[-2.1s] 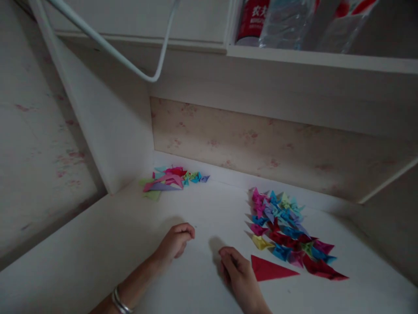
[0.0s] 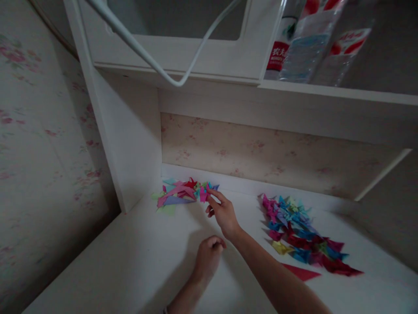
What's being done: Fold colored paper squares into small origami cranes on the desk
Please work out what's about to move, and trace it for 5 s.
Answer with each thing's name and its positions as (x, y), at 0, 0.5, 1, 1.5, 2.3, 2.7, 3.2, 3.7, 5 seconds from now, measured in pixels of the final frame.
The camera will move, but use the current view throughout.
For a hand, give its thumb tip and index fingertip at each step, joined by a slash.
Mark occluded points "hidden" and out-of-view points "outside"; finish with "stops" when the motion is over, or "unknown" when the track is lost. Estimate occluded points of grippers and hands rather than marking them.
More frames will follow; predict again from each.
magenta paper crane: (203, 194) (234, 244) (233, 245) (234, 248) (231, 244) (231, 243) (229, 243) (224, 235) (250, 231)
left hand: (219, 248)/(226, 248) (239, 251)/(239, 250) (240, 250)/(243, 250) (239, 253)/(240, 251) (238, 249)/(238, 258) (237, 249)/(238, 253) (235, 251)/(237, 253) (232, 243)/(229, 242) (241, 256)/(229, 234)
right hand: (208, 195)/(206, 190) (247, 245)/(241, 244) (242, 251)/(242, 235) (239, 254)/(238, 239) (245, 243)/(238, 237) (243, 244)/(237, 241) (247, 242)/(242, 244) (249, 241)/(246, 233) (262, 231)/(256, 234)

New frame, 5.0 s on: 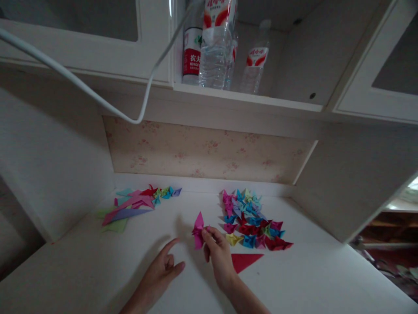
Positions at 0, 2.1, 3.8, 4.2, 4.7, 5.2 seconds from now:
magenta paper crane: (199, 231) (263, 201) stops
red paper crane: (150, 192) (150, 192) hidden (164, 204) (187, 267) (191, 253)
left hand: (184, 259)/(180, 238) (186, 260)/(188, 264) unknown
right hand: (205, 229)/(202, 233) (271, 195)/(269, 193) (196, 265)/(193, 270) (195, 266)/(192, 267) (210, 259)/(200, 254) (204, 261)/(200, 252)

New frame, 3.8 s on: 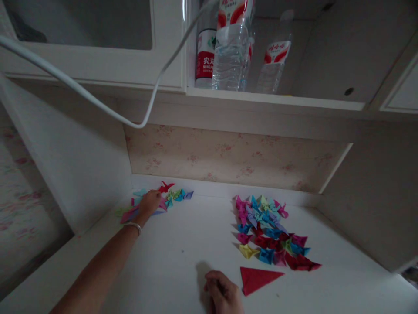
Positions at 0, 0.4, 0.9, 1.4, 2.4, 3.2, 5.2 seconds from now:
red paper crane: hidden (175, 209) (197, 283) (201, 266) (209, 272) (208, 275) (292, 222)
right hand: (206, 277)/(203, 282) (205, 279)/(202, 279) (221, 275)/(211, 267) (215, 275)/(211, 264) (217, 274)/(212, 269) (216, 274)/(209, 267) unknown

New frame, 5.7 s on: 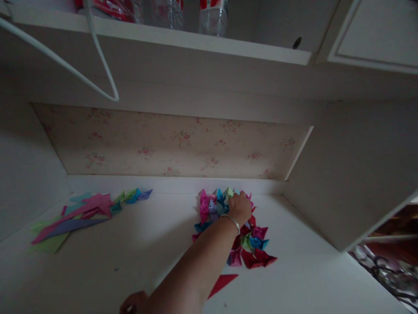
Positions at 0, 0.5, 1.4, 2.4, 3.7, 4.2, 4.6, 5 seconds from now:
lavender folded paper triangle: (74, 225) (74, 225) (74, 225) (78, 221) (123, 290) (122, 284) (125, 295) (129, 300)
left hand: (247, 210)/(247, 208) (225, 222)/(240, 221) (92, 306)/(108, 307) (92, 306)/(109, 306) (94, 297)/(108, 290) (90, 302)/(104, 311) outside outside

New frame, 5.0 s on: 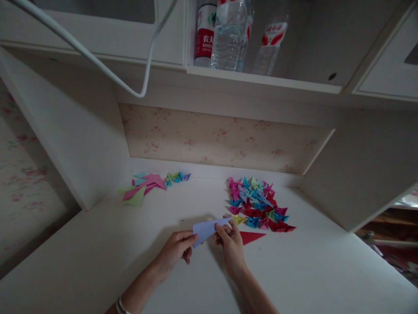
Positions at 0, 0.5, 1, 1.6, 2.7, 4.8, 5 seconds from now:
lavender folded paper triangle: (206, 229) (224, 220) (253, 236) (249, 240) (247, 238) stops
light green folded paper triangle: (137, 199) (137, 199) (137, 199) (137, 199) (137, 199) (137, 192) (153, 200)
left hand: (199, 235)/(201, 245) (193, 231)/(195, 232) (196, 233)/(197, 237) (195, 235)/(198, 239) (195, 233)/(196, 237) (132, 196)/(134, 199) (142, 200)/(145, 201)
right hand: (219, 224)/(222, 219) (238, 221)/(246, 219) (266, 233)/(282, 225) (257, 235)/(264, 225) (249, 239)/(248, 236) unknown

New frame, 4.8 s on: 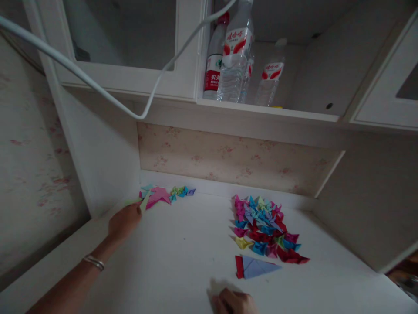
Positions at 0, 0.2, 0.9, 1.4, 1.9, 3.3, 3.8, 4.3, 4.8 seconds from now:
lavender folded paper triangle: (257, 266) (257, 266) (257, 266) (257, 266) (257, 266) (257, 266) (257, 266) (257, 266) (266, 267)
light green folded paper triangle: (143, 204) (156, 214) (198, 255) (206, 251) (207, 251) (260, 268) (260, 265) (264, 260) (282, 254)
red folded paper triangle: (240, 266) (240, 266) (240, 266) (240, 266) (240, 266) (240, 266) (240, 266) (240, 266) (266, 263)
left hand: (138, 208)/(140, 211) (147, 213)/(150, 215) (194, 264)/(195, 252) (193, 249)/(199, 272) (200, 256)/(196, 272) (208, 270)/(209, 281) (209, 272)/(210, 283) (234, 282)/(238, 282) (248, 276)/(254, 274)

